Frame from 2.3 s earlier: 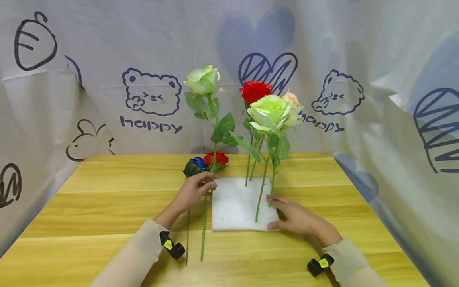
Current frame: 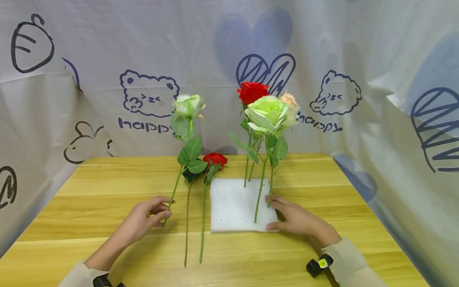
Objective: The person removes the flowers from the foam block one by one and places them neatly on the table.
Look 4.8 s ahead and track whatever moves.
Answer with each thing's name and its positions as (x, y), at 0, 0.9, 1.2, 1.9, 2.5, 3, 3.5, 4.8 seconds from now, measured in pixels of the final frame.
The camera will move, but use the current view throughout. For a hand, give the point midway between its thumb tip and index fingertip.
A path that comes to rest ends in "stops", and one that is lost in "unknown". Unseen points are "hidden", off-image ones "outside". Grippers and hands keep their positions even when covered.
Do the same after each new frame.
small pale green rose: (184, 158) (174, 171) (172, 177) (171, 187) (174, 195) (176, 200) (178, 202) (181, 203)
left hand: (175, 203) (168, 216) (167, 221) (169, 228) (169, 234) (170, 235) (172, 236) (177, 226)

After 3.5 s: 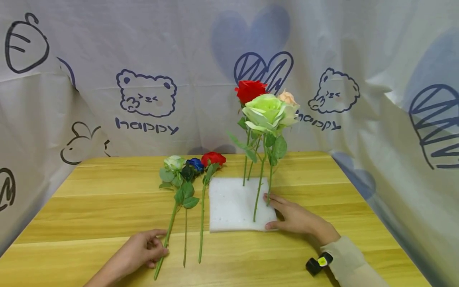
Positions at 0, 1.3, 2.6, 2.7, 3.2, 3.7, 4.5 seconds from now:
left hand: (171, 236) (176, 226) (221, 207) (224, 207) (234, 204) (244, 202) (254, 204)

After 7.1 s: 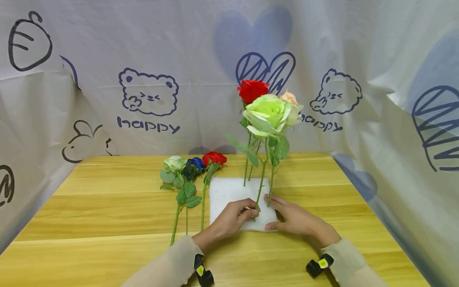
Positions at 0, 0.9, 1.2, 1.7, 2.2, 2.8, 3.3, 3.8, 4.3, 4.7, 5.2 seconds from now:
large pale green rose: (267, 151) (255, 138) (245, 134) (229, 131) (220, 133) (203, 137) (197, 143) (187, 148) (174, 155) (165, 161) (156, 168)
left hand: (255, 209) (252, 197) (248, 191) (235, 190) (225, 193) (210, 196) (202, 199) (192, 204) (182, 208) (174, 209) (165, 213)

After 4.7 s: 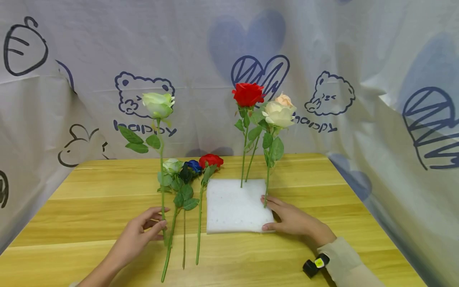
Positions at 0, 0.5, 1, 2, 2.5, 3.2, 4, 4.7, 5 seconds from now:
large pale green rose: (162, 163) (153, 170) (148, 181) (143, 201) (143, 209) (144, 216) (145, 217) (149, 210) (149, 210)
left hand: (171, 211) (162, 215) (152, 219) (141, 231) (138, 236) (138, 241) (138, 243) (140, 232) (152, 225)

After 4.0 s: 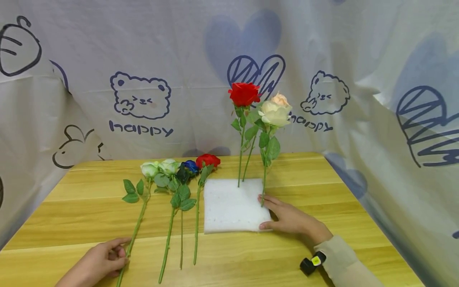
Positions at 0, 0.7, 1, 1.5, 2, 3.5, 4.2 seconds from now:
left hand: (135, 244) (137, 233) (149, 226) (165, 215) (179, 206) (215, 180) (230, 174)

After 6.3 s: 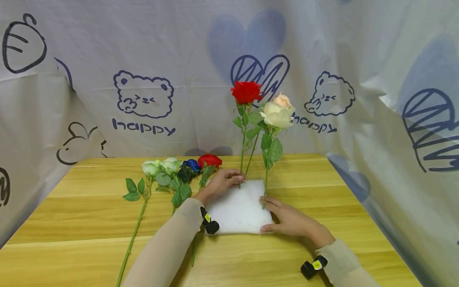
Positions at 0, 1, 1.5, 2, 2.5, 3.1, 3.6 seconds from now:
red rose: (244, 132) (241, 128) (242, 121) (235, 117) (226, 120) (214, 121) (202, 121)
left hand: (242, 175) (241, 173) (243, 170) (236, 166) (225, 170) (214, 173) (201, 175)

